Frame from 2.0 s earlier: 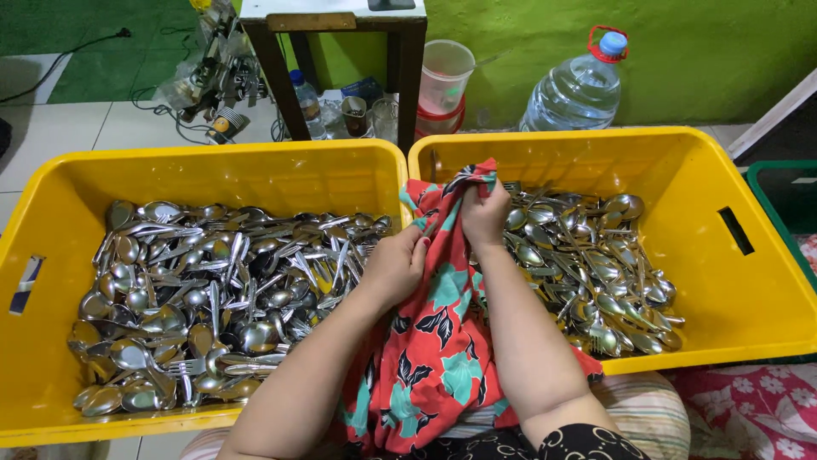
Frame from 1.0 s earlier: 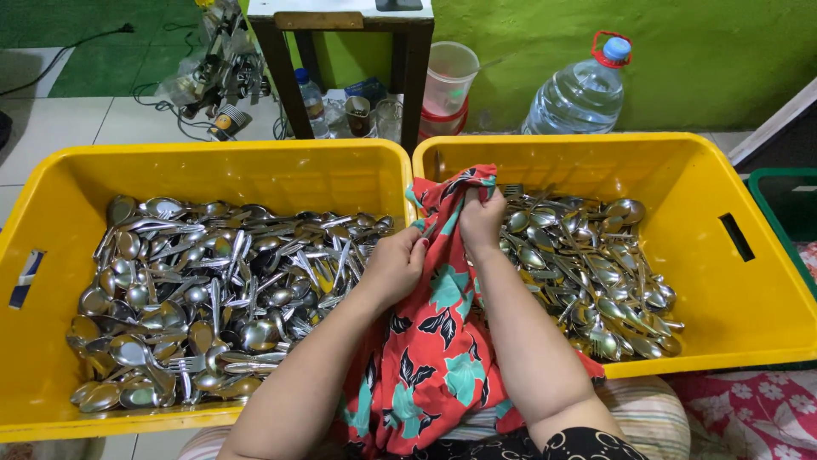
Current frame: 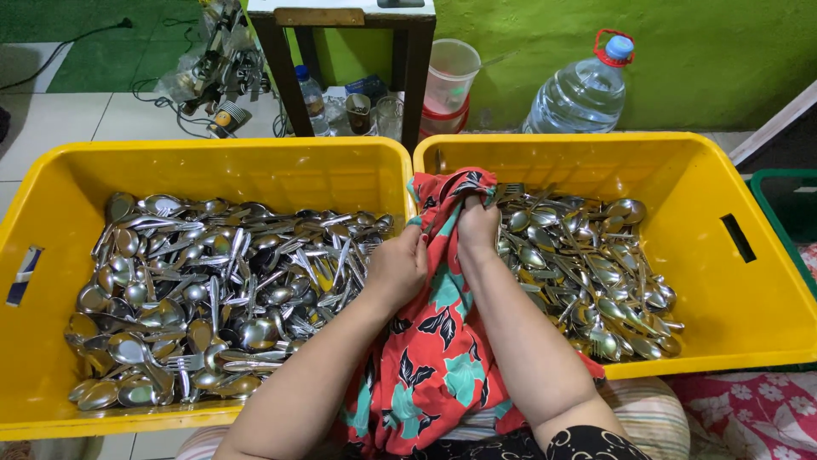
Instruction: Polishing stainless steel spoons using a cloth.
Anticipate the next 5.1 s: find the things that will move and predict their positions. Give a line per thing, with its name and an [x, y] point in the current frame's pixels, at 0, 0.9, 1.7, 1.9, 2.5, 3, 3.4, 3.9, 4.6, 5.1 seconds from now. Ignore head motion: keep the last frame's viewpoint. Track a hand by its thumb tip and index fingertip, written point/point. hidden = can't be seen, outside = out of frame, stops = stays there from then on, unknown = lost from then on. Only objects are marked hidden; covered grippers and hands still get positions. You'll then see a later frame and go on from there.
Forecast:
stainless steel spoon: hidden [441, 219] [439, 217] [439, 217] [442, 217] [435, 203] [429, 190] [450, 195] [442, 190] [444, 184]
right hand: [467, 195]/[464, 196] [478, 172]/[479, 177] [468, 178]/[471, 187] [450, 186]/[453, 193] [461, 191]/[459, 185] [468, 196]/[463, 193] [433, 202]/[435, 198] [461, 183]/[464, 181] [432, 198]/[429, 198] [424, 215]/[420, 201]

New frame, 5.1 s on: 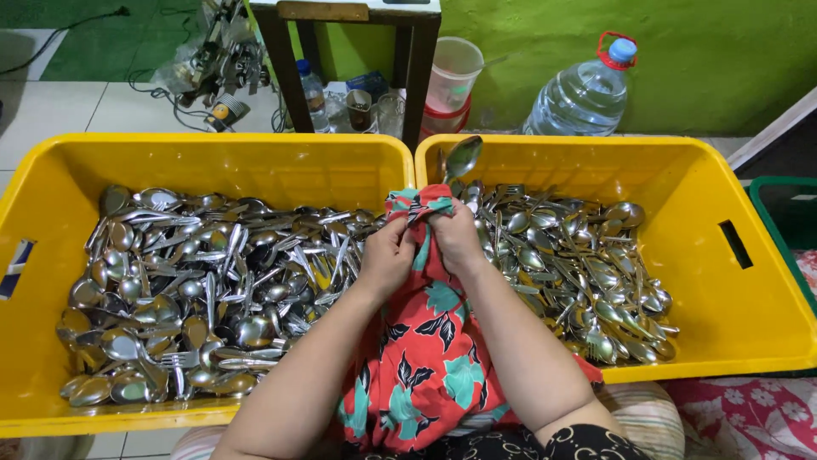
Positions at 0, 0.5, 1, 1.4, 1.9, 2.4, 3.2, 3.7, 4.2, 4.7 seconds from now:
red floral cloth: [428, 330] [428, 332] [425, 326] [414, 342] [415, 344] [414, 347] [410, 353] [413, 334] [420, 323] [422, 312]
stainless steel spoon: [444, 187] [479, 178] [484, 174] [389, 206] [355, 213] [361, 209] [333, 210] [428, 180] hidden hidden
left hand: [412, 233]/[417, 242] [443, 279]/[435, 270] [428, 239]/[418, 245] [396, 217]/[404, 214] [350, 203]/[362, 203] [365, 203]/[375, 206] [318, 194]/[331, 194] [357, 191]/[369, 187] [404, 240]/[400, 230] [388, 220]/[380, 191]
right hand: [424, 217]/[420, 203] [454, 196]/[456, 188] [451, 191]/[458, 182] [398, 251]/[391, 239] [385, 263]/[383, 265] [384, 264]/[380, 252] [389, 279]/[385, 280] [421, 220]/[416, 210] [474, 187]/[479, 193] [497, 191]/[555, 154]

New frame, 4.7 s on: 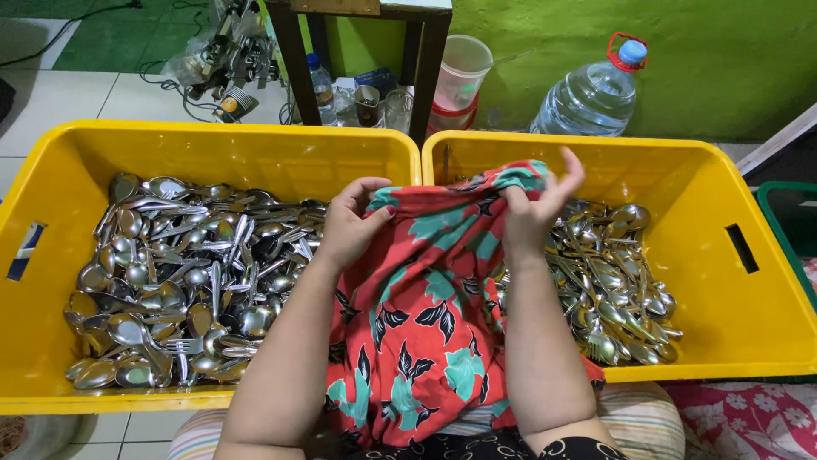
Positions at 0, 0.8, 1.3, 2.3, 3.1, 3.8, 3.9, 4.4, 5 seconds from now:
red floral cloth: [426, 304] [427, 312] [410, 318] [427, 330] [433, 328] [427, 325] stops
left hand: [395, 213]/[388, 183] [392, 226]/[395, 230] [335, 182]/[332, 180] [422, 294]/[410, 279] [434, 303]/[441, 285] [355, 282]/[335, 258] [361, 277]/[340, 266] [344, 293]/[339, 295] [319, 262]/[292, 254]
right hand: [505, 186]/[564, 150] [501, 190]/[499, 177] [436, 254]/[421, 250] [416, 208]/[412, 197] [428, 223]/[431, 194] [404, 228]/[411, 210] stops

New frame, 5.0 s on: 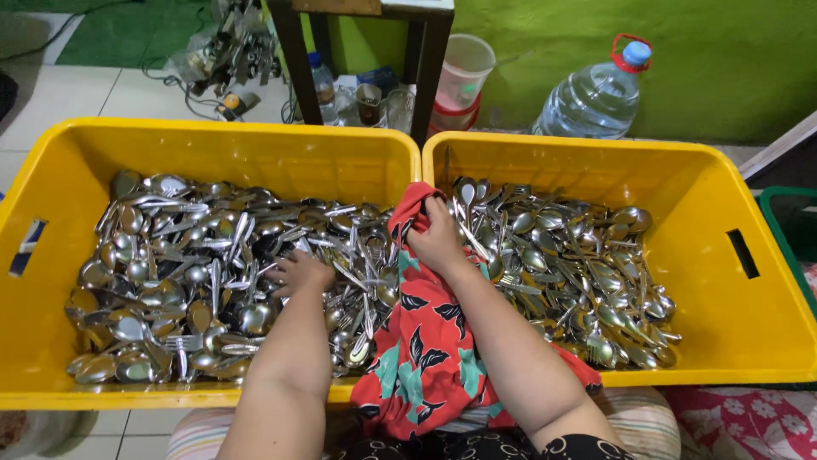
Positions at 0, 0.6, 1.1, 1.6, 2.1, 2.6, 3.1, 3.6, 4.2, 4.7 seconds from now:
stainless steel spoon: hidden hidden hidden hidden hidden [374, 231] [370, 217] [428, 210] [438, 223] [442, 229]
left hand: [321, 263]/[294, 254] [312, 291]/[308, 284] [331, 316]/[318, 294] [344, 322]/[336, 306] [338, 283]/[332, 280] [368, 251]/[365, 253] [357, 229]/[357, 237] [405, 234]/[413, 248] [436, 246]/[432, 262] [441, 248]/[435, 265]
right hand: [404, 227]/[412, 212] [404, 228]/[412, 216] [404, 228]/[411, 214] [401, 228]/[411, 213] [402, 227]/[410, 214] [404, 228]/[412, 209] [416, 215]/[427, 188] [443, 196]/[457, 174] [446, 195]/[445, 185] [463, 190]/[458, 193]

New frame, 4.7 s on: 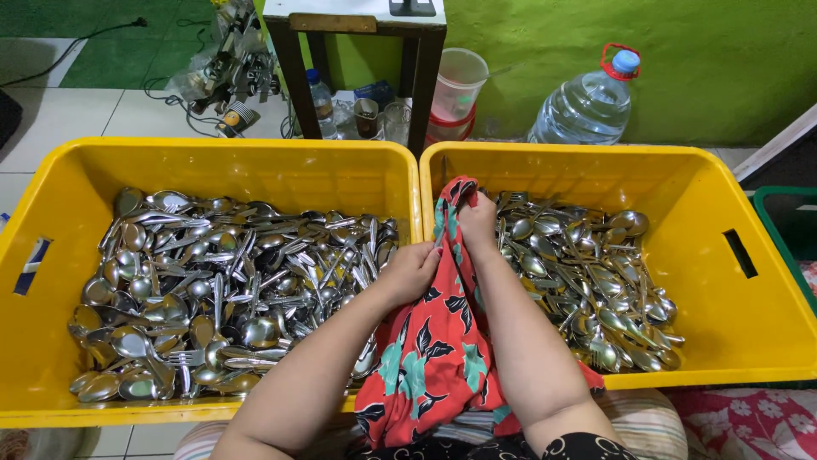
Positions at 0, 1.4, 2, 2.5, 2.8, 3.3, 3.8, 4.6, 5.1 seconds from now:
right hand: [459, 195]/[455, 198] [445, 203]/[458, 172] [471, 193]/[465, 189] [470, 197]/[463, 191] [443, 207]/[451, 183] [476, 190]/[474, 188] [467, 198]/[457, 201] [474, 189]/[473, 188] [443, 207]/[451, 193]

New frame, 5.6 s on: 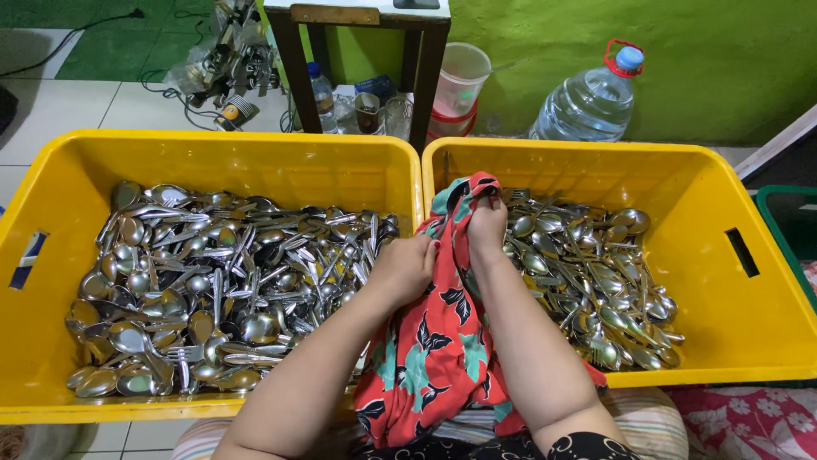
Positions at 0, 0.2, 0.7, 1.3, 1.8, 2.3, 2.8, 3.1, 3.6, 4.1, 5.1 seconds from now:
red floral cloth: [437, 322] [437, 321] [430, 329] [431, 327] [431, 327] [440, 326] [439, 328] [439, 326] [444, 319] [426, 337] [428, 347]
stainless steel spoon: hidden hidden [430, 199] [442, 179] [450, 185] [500, 183] [505, 178] [480, 186] [502, 177] [399, 213] [367, 215]
left hand: [436, 244]/[427, 258] [433, 242]/[424, 258] [421, 230]/[421, 249] [419, 231]/[422, 249] [423, 234]/[421, 255] [462, 292]/[468, 230] [450, 331]/[463, 291] [455, 282]/[437, 281] [446, 287]/[451, 275] [390, 193]/[395, 214] [360, 196]/[364, 207]
right hand: [482, 188]/[475, 190] [476, 193]/[465, 193] [430, 208]/[430, 208] [428, 211]/[428, 207] [445, 210]/[437, 208] [484, 191]/[479, 184] [491, 192]/[485, 180] [470, 200]/[467, 194] [491, 189]/[484, 181] [413, 251]/[408, 250] [386, 265]/[384, 265]

